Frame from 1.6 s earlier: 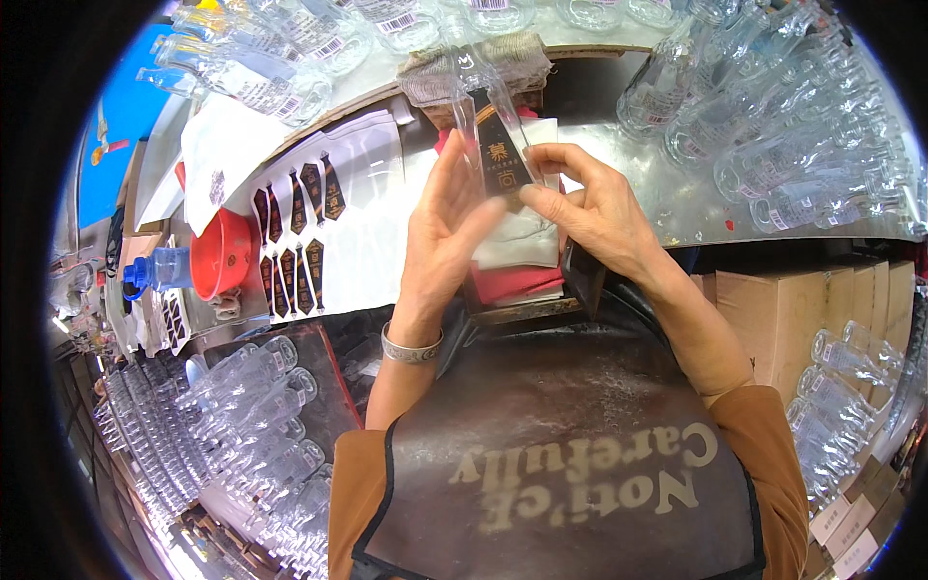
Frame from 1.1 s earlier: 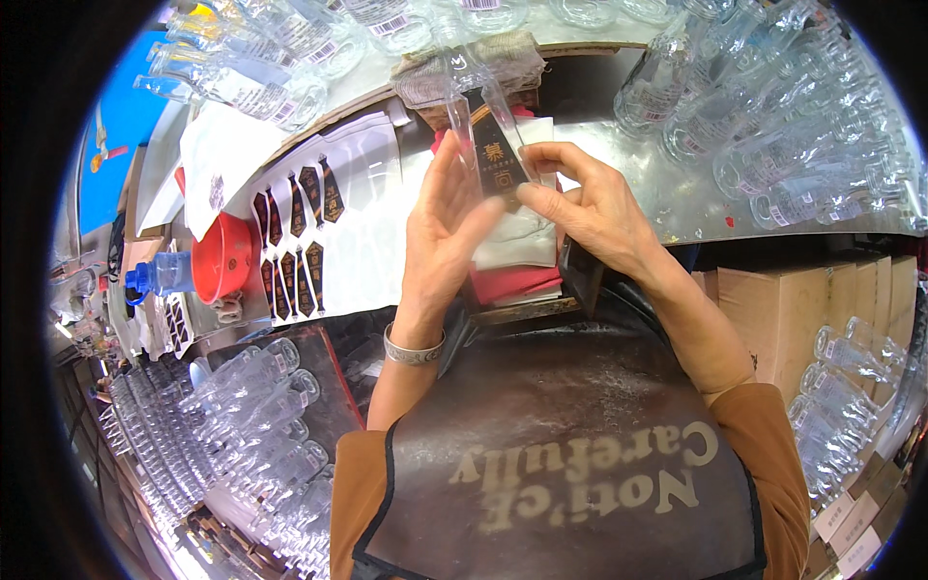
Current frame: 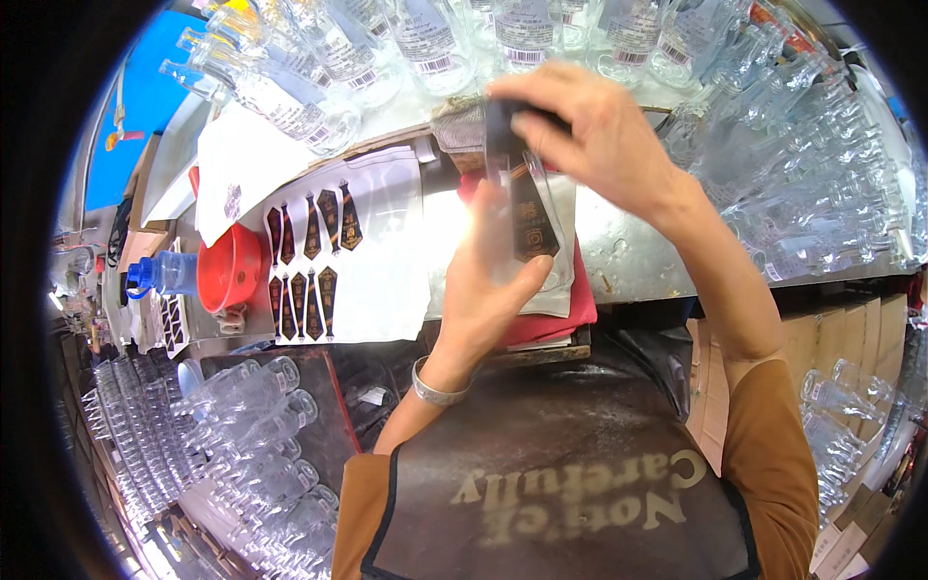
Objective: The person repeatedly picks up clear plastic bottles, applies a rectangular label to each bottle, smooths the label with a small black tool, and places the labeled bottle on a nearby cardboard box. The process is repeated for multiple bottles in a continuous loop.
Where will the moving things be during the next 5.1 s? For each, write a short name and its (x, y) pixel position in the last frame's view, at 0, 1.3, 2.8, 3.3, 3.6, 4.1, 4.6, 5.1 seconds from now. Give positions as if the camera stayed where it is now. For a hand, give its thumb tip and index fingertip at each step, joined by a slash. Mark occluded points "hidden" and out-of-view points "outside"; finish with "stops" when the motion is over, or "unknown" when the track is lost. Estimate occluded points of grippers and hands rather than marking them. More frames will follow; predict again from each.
clear bottle with black tie label: (522, 203) (523, 218) stops
small black scraper: (510, 123) (545, 293) (576, 219) (576, 218) (585, 215) (587, 218) (581, 218) (598, 160)
left hand: (547, 259)/(490, 185) (532, 303)/(470, 203) (486, 140)/(515, 158) (485, 137)/(530, 165) (483, 140)/(528, 165) (485, 157)/(511, 155) (511, 179)/(503, 152) (504, 151)/(506, 158)
right hand: (531, 113)/(501, 83) (579, 293)/(563, 277) (510, 137)/(527, 173) (503, 133)/(540, 178) (509, 133)/(525, 175) (515, 139)/(526, 175) (507, 145)/(543, 178) (606, 140)/(593, 114)

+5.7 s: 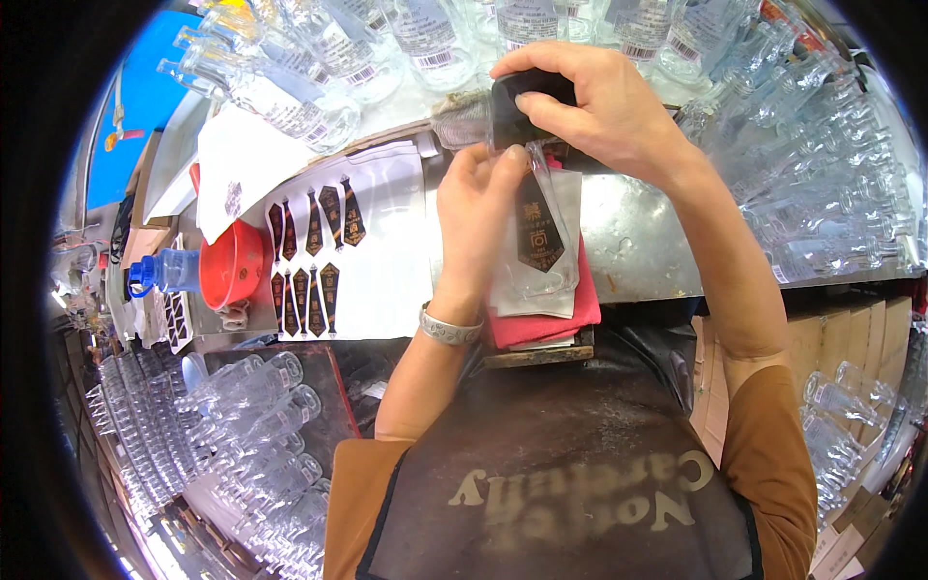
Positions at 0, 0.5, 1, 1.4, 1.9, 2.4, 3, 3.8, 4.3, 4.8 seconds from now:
clear bottle with black tie label: (531, 217) (531, 215) (527, 213) (527, 213) (534, 221) (535, 206) (530, 200) stops
small black scraper: (525, 106) (580, 151) (566, 167) (555, 179) (541, 193) (632, 269) (609, 322) (645, 295) (641, 300) (600, 278)
clear barcode label: (233, 197) (233, 197) (233, 197) (233, 197) (233, 197) (233, 197) (233, 197) (239, 198) (453, 135) (535, 209)
left hand: (509, 145)/(512, 154) (457, 158)/(482, 154) (423, 195)/(437, 173) (423, 207)/(430, 185) (527, 303)/(470, 195) (555, 288)/(469, 186) (533, 283)/(495, 209) (254, 208)/(234, 195) (465, 211)/(446, 159) (524, 242)/(517, 179)
right hand: (531, 89)/(505, 64) (565, 155)/(547, 130) (543, 271)/(511, 266) (544, 289)/(518, 280) (575, 197)/(560, 172) (621, 210)/(584, 237) (577, 267)/(578, 237) (623, 234)/(624, 212) (614, 240)/(606, 218) (563, 205)/(562, 176)

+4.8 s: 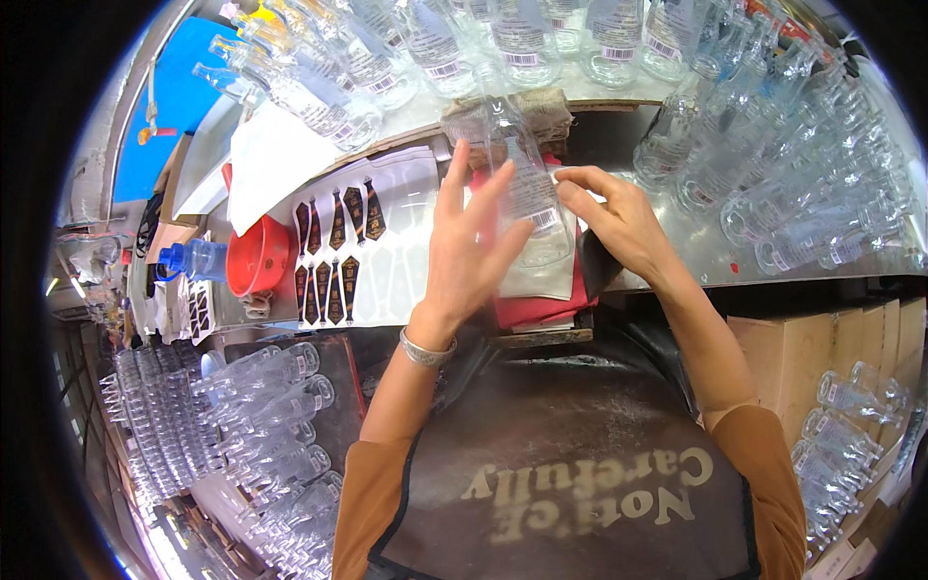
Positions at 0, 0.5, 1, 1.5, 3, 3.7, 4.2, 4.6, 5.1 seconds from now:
clear bottle with black tie label: (526, 188) (524, 185) (530, 190) (526, 191) (522, 187) (527, 212) (528, 195) (516, 195) (550, 195)
small black scraper: (597, 264) (589, 262) (621, 206) (566, 164) (491, 252) (500, 194) (547, 177) (549, 260) (588, 169)
left hand: (525, 228)/(516, 170) (523, 220)/(510, 161) (527, 216)/(515, 157) (527, 217)/(510, 156) (534, 278)/(463, 196) (538, 277)/(489, 207) (537, 276)/(466, 201) (521, 288)/(476, 207) (442, 163)/(485, 147)
right hand: (559, 194)/(561, 172) (544, 201)/(551, 177) (615, 156)/(592, 169) (575, 159)/(563, 131) (527, 269)/(514, 260) (508, 194)/(507, 178) (533, 202)/(528, 184) (573, 271)/(557, 253) (533, 75)/(545, 110)

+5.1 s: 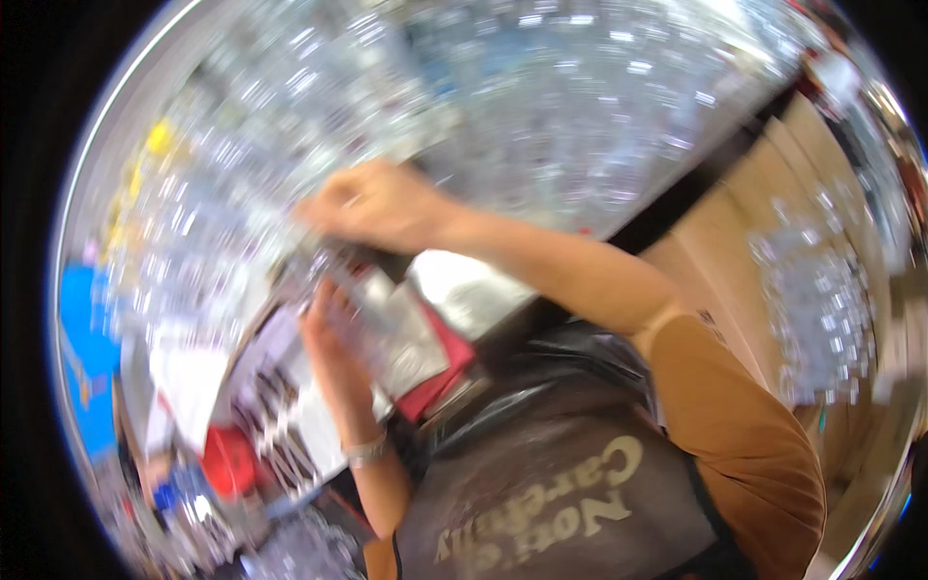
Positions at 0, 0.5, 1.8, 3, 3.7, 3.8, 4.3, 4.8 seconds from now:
clear bottle with black tie label: (370, 304) (696, 296) (883, 206) (871, 192) hidden hidden hidden hidden
small black scraper: (392, 258) (719, 337) (869, 246) (846, 246) (860, 227) (879, 216) (870, 253) (630, 217)
clear bottle: hidden (809, 203) (809, 203) (811, 206) (821, 193) (841, 173) (736, 242) (376, 296)
clear bottle: hidden (836, 231) (836, 231) (821, 229) (828, 223) (850, 200) (775, 254) (557, 221)
left hand: (297, 318)/(326, 280) (470, 387)/(446, 265) (646, 309)/(617, 251) (641, 294)/(612, 249) (612, 308)/(615, 256) (615, 312)/(617, 258) (628, 328)/(600, 207) (377, 324)/(343, 284)
right hand: (300, 221)/(335, 232) (706, 262)/(706, 235) (874, 201)/(881, 200) (839, 215)/(840, 192) (851, 182)/(854, 176) (872, 171)/(874, 165) (848, 190)/(836, 168) (550, 177)/(546, 161)

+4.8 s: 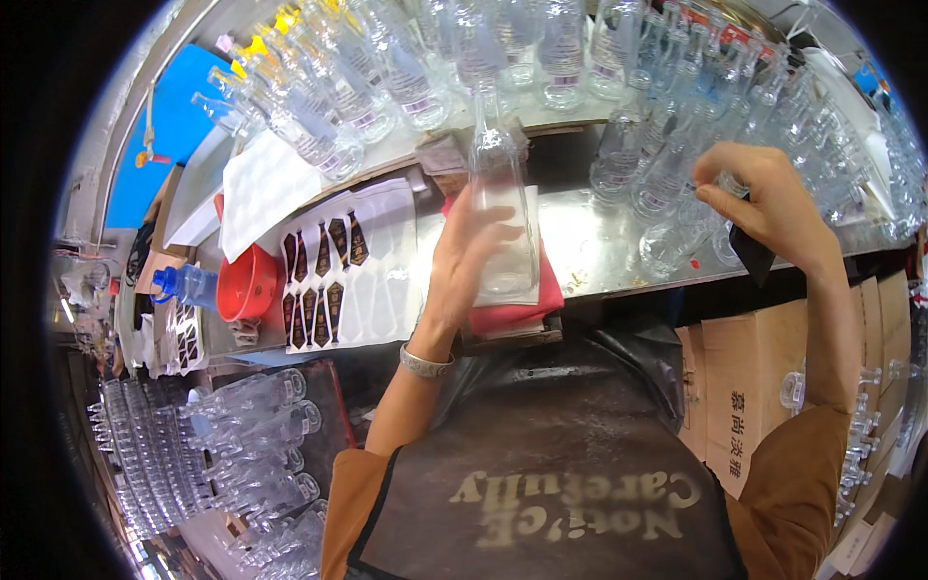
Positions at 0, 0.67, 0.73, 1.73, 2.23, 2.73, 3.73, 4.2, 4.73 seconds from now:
small black scraper: (751, 254) hidden hidden (597, 306) (600, 310) (603, 306) (560, 278) (551, 284) (571, 307)
black tie-shaped label: (335, 306) (335, 306) (335, 306) (335, 306) (349, 313) (362, 331) (496, 223) stops
left hand: (497, 229)/(477, 183) (519, 298)/(498, 223) (518, 296)/(492, 223) (405, 319)/(372, 291) (406, 320)/(377, 295) (378, 349)/(379, 339) (487, 222)/(480, 175) (495, 215)/(487, 166) (473, 242)/(461, 208)
right hand: (708, 190)/(710, 177) (636, 204)/(633, 166) (588, 219)/(586, 185) (570, 254)/(564, 227) (581, 249)/(573, 236) (589, 251)/(580, 242) (511, 222)/(514, 202) (506, 233)/(513, 205) (530, 234)/(520, 225)

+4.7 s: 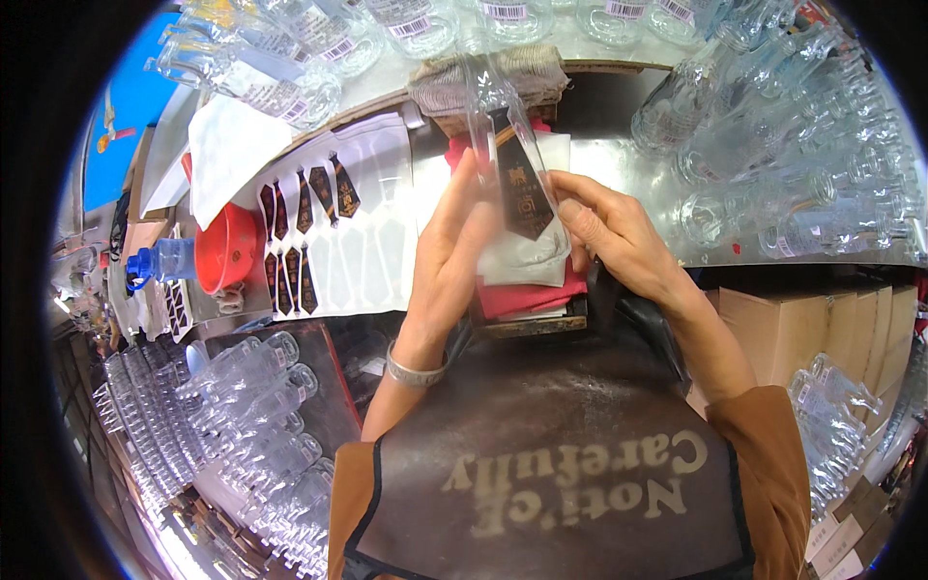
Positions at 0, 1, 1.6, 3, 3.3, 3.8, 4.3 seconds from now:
small black scraper: (602, 294) (604, 270) (612, 205) (506, 43) (510, 56) (517, 76) (554, 54)
left hand: (486, 207)/(469, 158) (512, 214)/(472, 149) (532, 222)/(467, 151) (543, 228)/(475, 155) (554, 275)/(469, 168) (544, 271)/(473, 167) (513, 242)/(451, 149)
right hand: (560, 202)/(544, 182) (574, 176)/(556, 175) (625, 181)/(611, 158) (508, 46)/(482, 19) (538, 279)/(509, 270) (521, 113)/(509, 85) (561, 41)/(541, 24)

